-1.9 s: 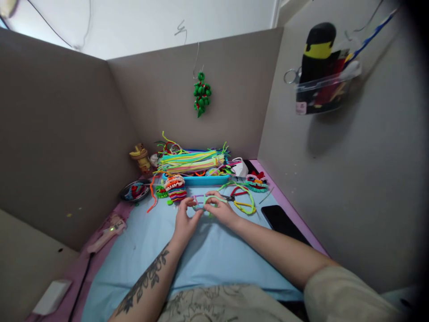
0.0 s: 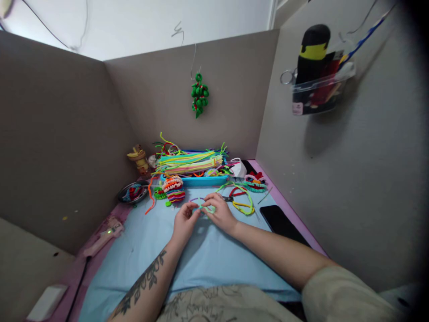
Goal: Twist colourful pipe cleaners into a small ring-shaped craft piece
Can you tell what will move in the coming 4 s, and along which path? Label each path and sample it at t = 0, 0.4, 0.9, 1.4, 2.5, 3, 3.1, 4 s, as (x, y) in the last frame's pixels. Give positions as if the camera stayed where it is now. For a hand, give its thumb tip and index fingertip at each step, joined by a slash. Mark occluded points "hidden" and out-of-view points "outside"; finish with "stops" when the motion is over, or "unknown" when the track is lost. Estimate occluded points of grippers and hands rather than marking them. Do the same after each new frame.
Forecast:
right hand: (204, 209)/(202, 208) (204, 208)/(202, 205) (199, 214)/(193, 205) (202, 208)/(200, 205) (205, 205)/(207, 207) (205, 206)/(206, 208) (205, 206)/(206, 208) (205, 204)/(205, 195)

